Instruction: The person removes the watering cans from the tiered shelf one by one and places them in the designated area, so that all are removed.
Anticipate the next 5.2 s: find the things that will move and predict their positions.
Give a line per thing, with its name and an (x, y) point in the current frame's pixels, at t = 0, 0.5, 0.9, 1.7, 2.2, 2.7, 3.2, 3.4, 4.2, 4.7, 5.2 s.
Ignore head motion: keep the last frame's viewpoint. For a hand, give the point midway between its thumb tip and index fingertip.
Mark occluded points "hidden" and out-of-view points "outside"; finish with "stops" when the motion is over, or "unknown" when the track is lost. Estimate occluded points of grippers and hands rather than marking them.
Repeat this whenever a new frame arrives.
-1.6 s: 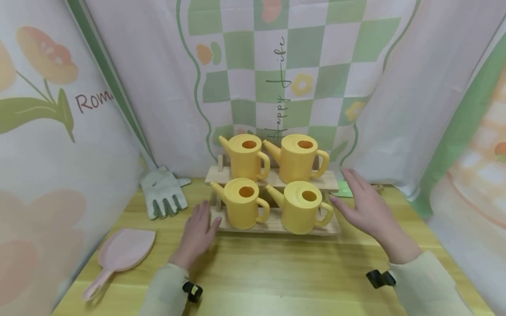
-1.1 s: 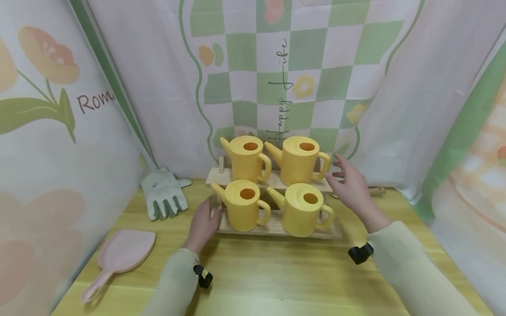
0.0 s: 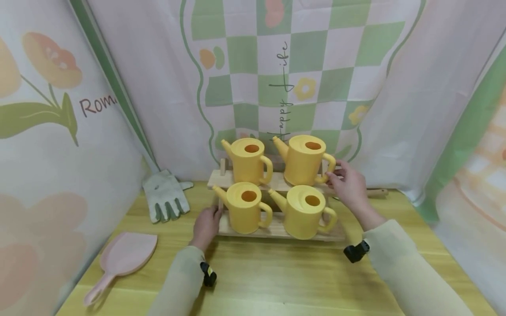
yellow watering can: (304, 161) (336, 152) (376, 166) (356, 203) stops
yellow watering can: (248, 161) (248, 161) (248, 161) (248, 161) (248, 161) (248, 161) (248, 161) (248, 161) (256, 159) (271, 153) (303, 148)
right hand: (340, 167) (375, 163) (411, 184) (387, 221) (378, 185) (314, 169) (280, 165) (276, 165) (283, 164) (304, 158) (339, 154)

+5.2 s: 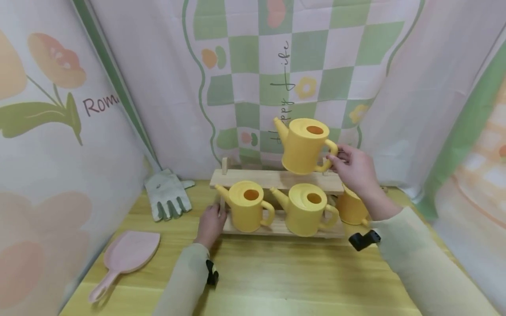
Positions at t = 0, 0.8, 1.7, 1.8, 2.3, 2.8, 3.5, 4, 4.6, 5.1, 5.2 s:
yellow watering can: (304, 147) (371, 160) (407, 204) stops
yellow watering can: (304, 210) (304, 210) (304, 210) (304, 210) (304, 210) (304, 210) (313, 212) (344, 219) (378, 239) stops
right hand: (339, 152) (412, 170) (441, 221) (438, 224) (429, 205) (347, 208) (350, 213) (384, 224) (424, 249) (411, 234) (391, 227)

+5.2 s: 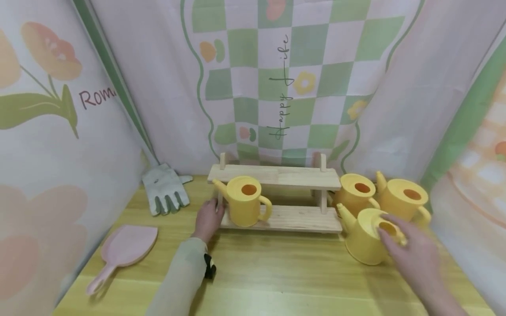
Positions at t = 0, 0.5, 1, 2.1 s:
yellow watering can: (244, 201) (244, 201) (249, 205) (362, 192)
right hand: (388, 223) (281, 205) (283, 207) (409, 206)

